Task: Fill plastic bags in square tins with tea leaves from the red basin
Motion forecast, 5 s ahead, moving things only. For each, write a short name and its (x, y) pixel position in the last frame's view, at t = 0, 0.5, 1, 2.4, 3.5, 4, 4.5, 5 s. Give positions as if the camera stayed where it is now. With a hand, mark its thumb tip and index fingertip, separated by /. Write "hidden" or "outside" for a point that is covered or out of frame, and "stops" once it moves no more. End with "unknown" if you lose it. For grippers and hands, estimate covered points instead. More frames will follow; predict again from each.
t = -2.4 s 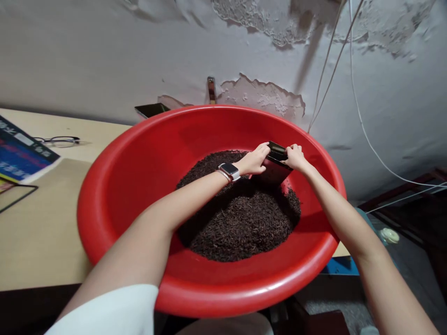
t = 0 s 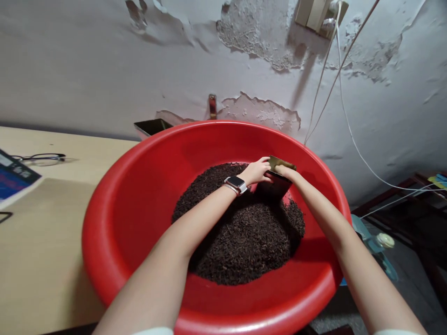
clear plastic bag: hidden (284, 161) (282, 155) (293, 127) (287, 159) (296, 152) (283, 163) (275, 166)
left hand: (272, 182)/(269, 176) (274, 179)/(274, 170) (271, 149)/(277, 143) (281, 138)/(278, 133) (280, 163)/(279, 162) (290, 169)/(288, 155) (279, 162)/(280, 162) (274, 170)/(276, 160)

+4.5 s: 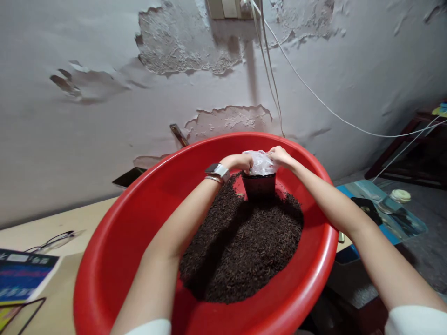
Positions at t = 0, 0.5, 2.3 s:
left hand: (255, 163)/(255, 163) (254, 173)/(254, 161) (249, 181)/(251, 172)
right hand: (268, 159)/(266, 158) (259, 168)/(257, 168) (262, 159)/(273, 172)

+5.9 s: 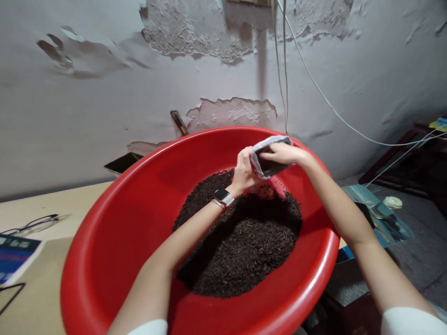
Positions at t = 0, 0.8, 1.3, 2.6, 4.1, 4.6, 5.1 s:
dark square tin: (268, 164) (258, 168) hidden (261, 179) stops
clear plastic bag: (269, 154) (257, 157) hidden (258, 172) stops
left hand: (267, 173)/(253, 148) (256, 173)/(245, 154) unknown
right hand: (262, 156)/(265, 161) (274, 139)/(271, 144) (272, 143)/(269, 149) (236, 218)/(242, 203) (233, 221)/(240, 212) (227, 229)/(238, 209) (234, 249)/(235, 217)

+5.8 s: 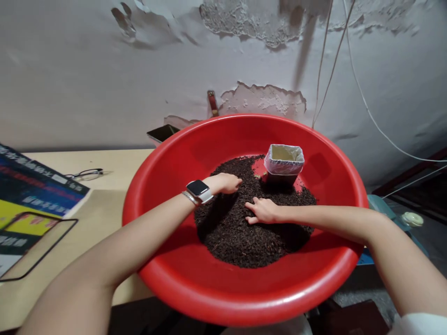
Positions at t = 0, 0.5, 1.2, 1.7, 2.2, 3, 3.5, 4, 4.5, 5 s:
dark loose tea leaves: (253, 218) (251, 217) (284, 141) (256, 215) (256, 215) (256, 215) (256, 215) (256, 215) (253, 211) (255, 210)
left hand: (237, 188)/(239, 188) (237, 191)/(238, 188) (248, 187)/(249, 183) unknown
right hand: (245, 221)/(247, 207) (246, 217)/(242, 205) (278, 145)/(280, 139) (282, 143)/(285, 139) (272, 153)/(270, 150) (251, 224)/(259, 200) (241, 224)/(246, 203) (252, 197)/(253, 193) (258, 194)/(256, 188) (260, 194)/(257, 189)

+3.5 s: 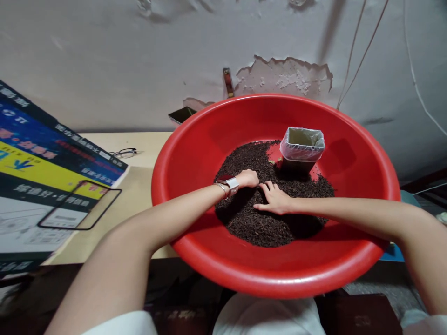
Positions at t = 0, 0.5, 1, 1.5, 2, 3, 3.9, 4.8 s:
dark loose tea leaves: (269, 200) (269, 200) (266, 195) (268, 194) (266, 191) (261, 168) (259, 168) (301, 135)
right hand: (253, 207)/(259, 187) (265, 182)/(266, 178) (271, 179)/(270, 174) (274, 180)/(270, 175) (270, 178)/(267, 172) (258, 163)/(259, 161) (255, 164)/(257, 161) (317, 107)/(311, 115)

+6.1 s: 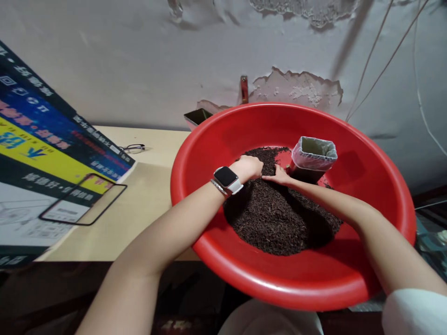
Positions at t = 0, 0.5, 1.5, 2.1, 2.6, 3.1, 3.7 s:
dark loose tea leaves: (276, 205) (286, 186) (310, 142) (279, 206) (279, 206) (278, 197) (307, 143)
left hand: (260, 174)/(258, 169) (263, 177)/(262, 172) (264, 180)/(267, 174) stops

